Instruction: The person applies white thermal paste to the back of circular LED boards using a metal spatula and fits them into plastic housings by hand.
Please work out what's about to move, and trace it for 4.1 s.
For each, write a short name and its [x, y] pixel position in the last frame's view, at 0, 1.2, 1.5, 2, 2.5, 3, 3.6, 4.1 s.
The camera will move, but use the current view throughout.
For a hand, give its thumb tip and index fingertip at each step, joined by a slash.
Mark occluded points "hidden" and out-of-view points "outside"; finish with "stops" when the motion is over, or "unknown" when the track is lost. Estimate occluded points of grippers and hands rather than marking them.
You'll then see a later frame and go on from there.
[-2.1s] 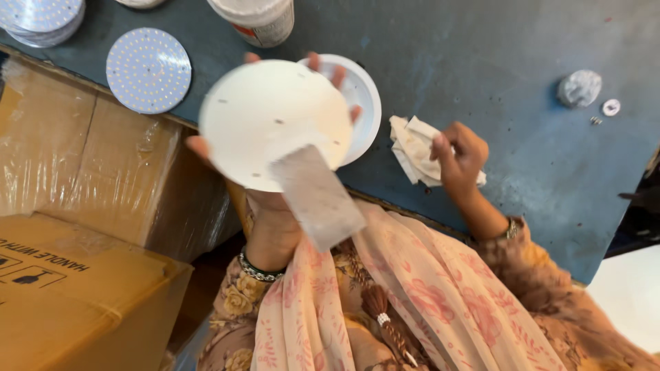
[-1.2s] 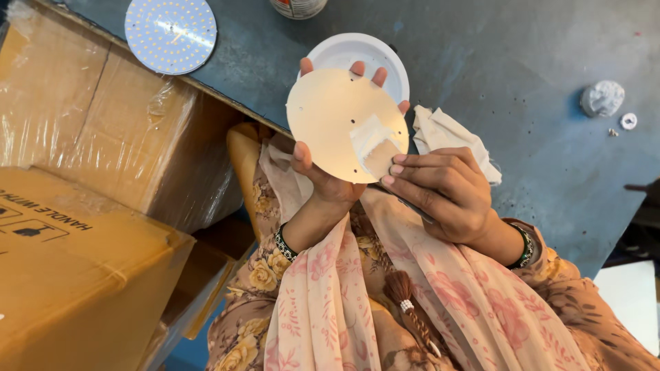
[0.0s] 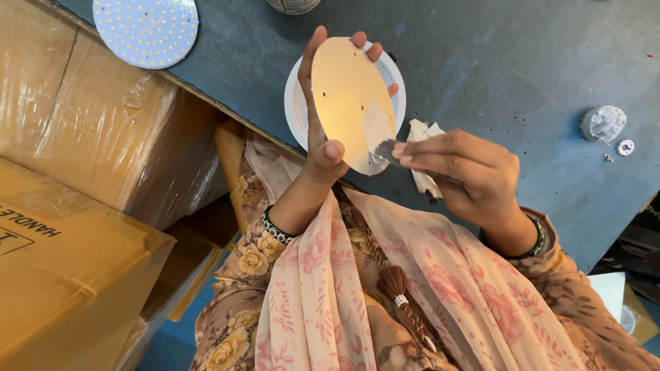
round LED board: [354, 105] [374, 153] [368, 148] [363, 147] [354, 150] [337, 138] [355, 117] [363, 126]
metal spatula: [390, 153] [422, 126] [417, 141] [372, 148] [376, 185] [357, 203] [396, 154] [371, 177]
left hand: [340, 157]/[318, 39] [401, 223]/[357, 84] [395, 219]/[346, 77] [376, 223]/[343, 77] [356, 235]/[338, 78] [335, 196]/[321, 68] [299, 122]/[366, 58] [320, 141]/[376, 65]
right hand: [416, 161]/[407, 157] [415, 125]/[416, 115] [411, 139]/[407, 124] [391, 165]/[391, 153] [383, 190]/[379, 179] [373, 204]/[361, 198] [414, 179]/[411, 173] [408, 183]/[389, 180]

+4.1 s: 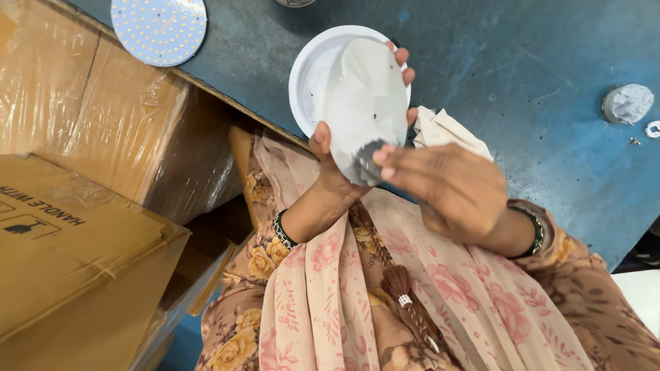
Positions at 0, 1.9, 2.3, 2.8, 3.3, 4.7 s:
round LED board: [365, 111] [257, 101] [228, 102] [299, 70] [305, 89] [333, 107]
metal spatula: [373, 161] hidden outside outside [345, 80] [368, 98]
left hand: [321, 125]/[378, 51] [192, 106]/[258, 56] [158, 106]/[227, 53] [228, 67]/[295, 16] [227, 82]/[303, 25] [269, 116]/[339, 39]
right hand: [411, 167]/[391, 162] outside outside outside [374, 102]/[360, 96] [399, 113]/[382, 108]

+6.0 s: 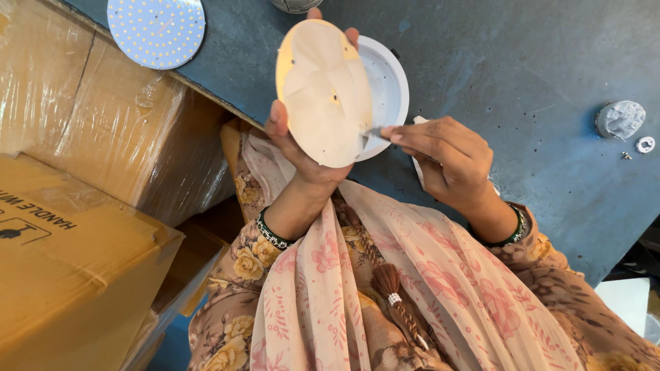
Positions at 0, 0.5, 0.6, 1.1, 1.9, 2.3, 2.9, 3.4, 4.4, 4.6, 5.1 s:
round LED board: [325, 94] [324, 94] [321, 91] [316, 89] [336, 105] [336, 106] [330, 106] [337, 104] [317, 89] [356, 93] [345, 99]
metal spatula: [377, 133] [361, 92] [359, 112] [385, 93] [400, 67] [391, 88] [388, 104] [373, 103] [403, 114] [471, 86] [468, 77]
left hand: [270, 109]/[310, 30] [266, 112]/[315, 32] [262, 107]/[308, 28] [248, 101]/[298, 24] [298, 142]/[336, 71] [311, 143]/[331, 43] [292, 137]/[331, 36] [290, 136]/[343, 69] [304, 113]/[328, 40] [385, 131]/[352, 40] [305, 111]/[273, 76]
right hand: [405, 135]/[398, 133] [401, 98]/[385, 94] [400, 117]/[384, 115] [410, 103]/[401, 99] [404, 63]/[407, 54] [394, 81]/[396, 72] [396, 94]/[395, 83] [379, 110]/[373, 100] [424, 123]/[424, 119] [475, 86]/[478, 79] [488, 73]/[482, 64]

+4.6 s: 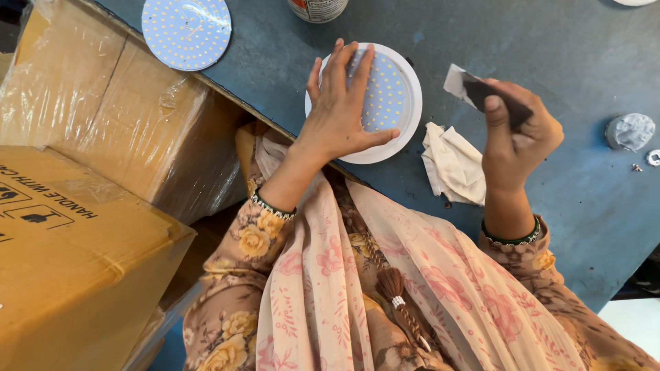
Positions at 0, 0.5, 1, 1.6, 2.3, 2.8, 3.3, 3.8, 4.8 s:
round LED board: [369, 100] [359, 105] [358, 104] [347, 116] outside outside hidden hidden hidden
metal spatula: [483, 94] [479, 88] [463, 86] [467, 85] [476, 132] [480, 133] [469, 119] [553, 167] [512, 148]
white round plastic housing: [365, 103] [365, 103] [361, 109] [347, 122] outside outside outside hidden hidden
white round plastic housing: hidden hidden hidden hidden outside outside outside outside [505, 6]
stack of white plastic housings: hidden hidden hidden hidden outside outside outside [435, 65] [495, 60]
left hand: [397, 137]/[368, 50] [320, 116]/[291, 82] [318, 108]/[315, 102] [297, 118]/[295, 100] outside outside outside outside [479, 60]/[491, 49]
right hand: [487, 94]/[490, 88] [498, 85]/[493, 77] [480, 84]/[477, 76] [484, 87]/[480, 82] [493, 126]/[488, 124] [495, 126]/[491, 123] [486, 115]/[481, 110] [558, 157]/[564, 153] [530, 152]/[531, 143]

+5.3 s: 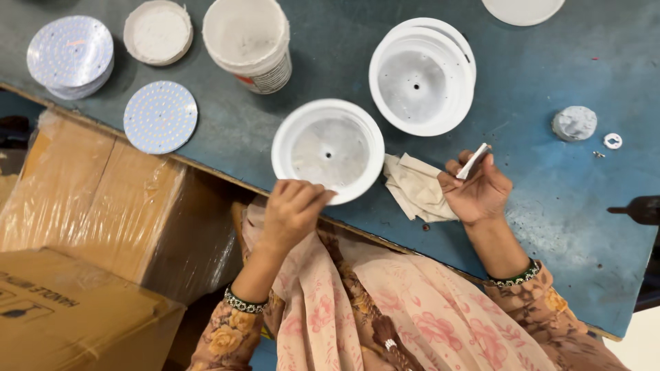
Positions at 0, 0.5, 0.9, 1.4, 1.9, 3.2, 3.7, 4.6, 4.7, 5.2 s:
metal spatula: [474, 162] [393, 138] [360, 129] [352, 163] [354, 118] [378, 171] [382, 107] hidden hidden hidden
white round plastic housing: [328, 151] [359, 155] [361, 156] [363, 158] [359, 148] [354, 149] stops
white thermal paste tub: [250, 43] [250, 43] [250, 43] [250, 43] [250, 43] [250, 43] [250, 43] [289, 92] [290, 92] [298, 95]
left hand: [333, 194]/[334, 189] [316, 132]/[309, 118] [329, 140]/[330, 123] [324, 149]/[327, 133] [326, 143]/[324, 126] [321, 144]/[322, 128] [296, 81]/[204, 45] [321, 118]/[247, 73] [321, 119]/[249, 76] [326, 120]/[257, 77]
right hand: [491, 158]/[489, 156] [403, 145]/[397, 136] [374, 140]/[362, 131] [365, 178]/[352, 170] [369, 125]/[358, 118] [405, 183]/[381, 175] [409, 120]/[398, 111] [296, 103]/[272, 96] [294, 104]/[272, 96] [320, 107]/[300, 109]

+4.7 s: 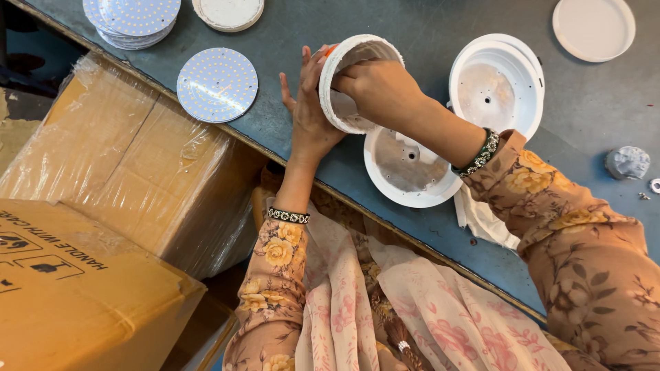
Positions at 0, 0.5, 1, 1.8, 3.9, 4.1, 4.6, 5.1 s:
metal spatula: hidden hidden [381, 76] [413, 14] hidden [450, 110] [419, 136] [400, 140]
white thermal paste tub: [358, 83] [365, 88] [363, 85] [356, 75] [346, 98] stops
left hand: [376, 117]/[322, 59] [380, 119]/[330, 62] [380, 127]/[329, 58] [376, 121]/[326, 59] [352, 124]/[296, 80] [336, 135]/[328, 121] [367, 129]/[366, 120] [377, 141]/[376, 125]
right hand: [351, 97]/[331, 85] [377, 104]/[356, 103] [398, 78]/[386, 69] [436, 16]/[435, 9] unknown

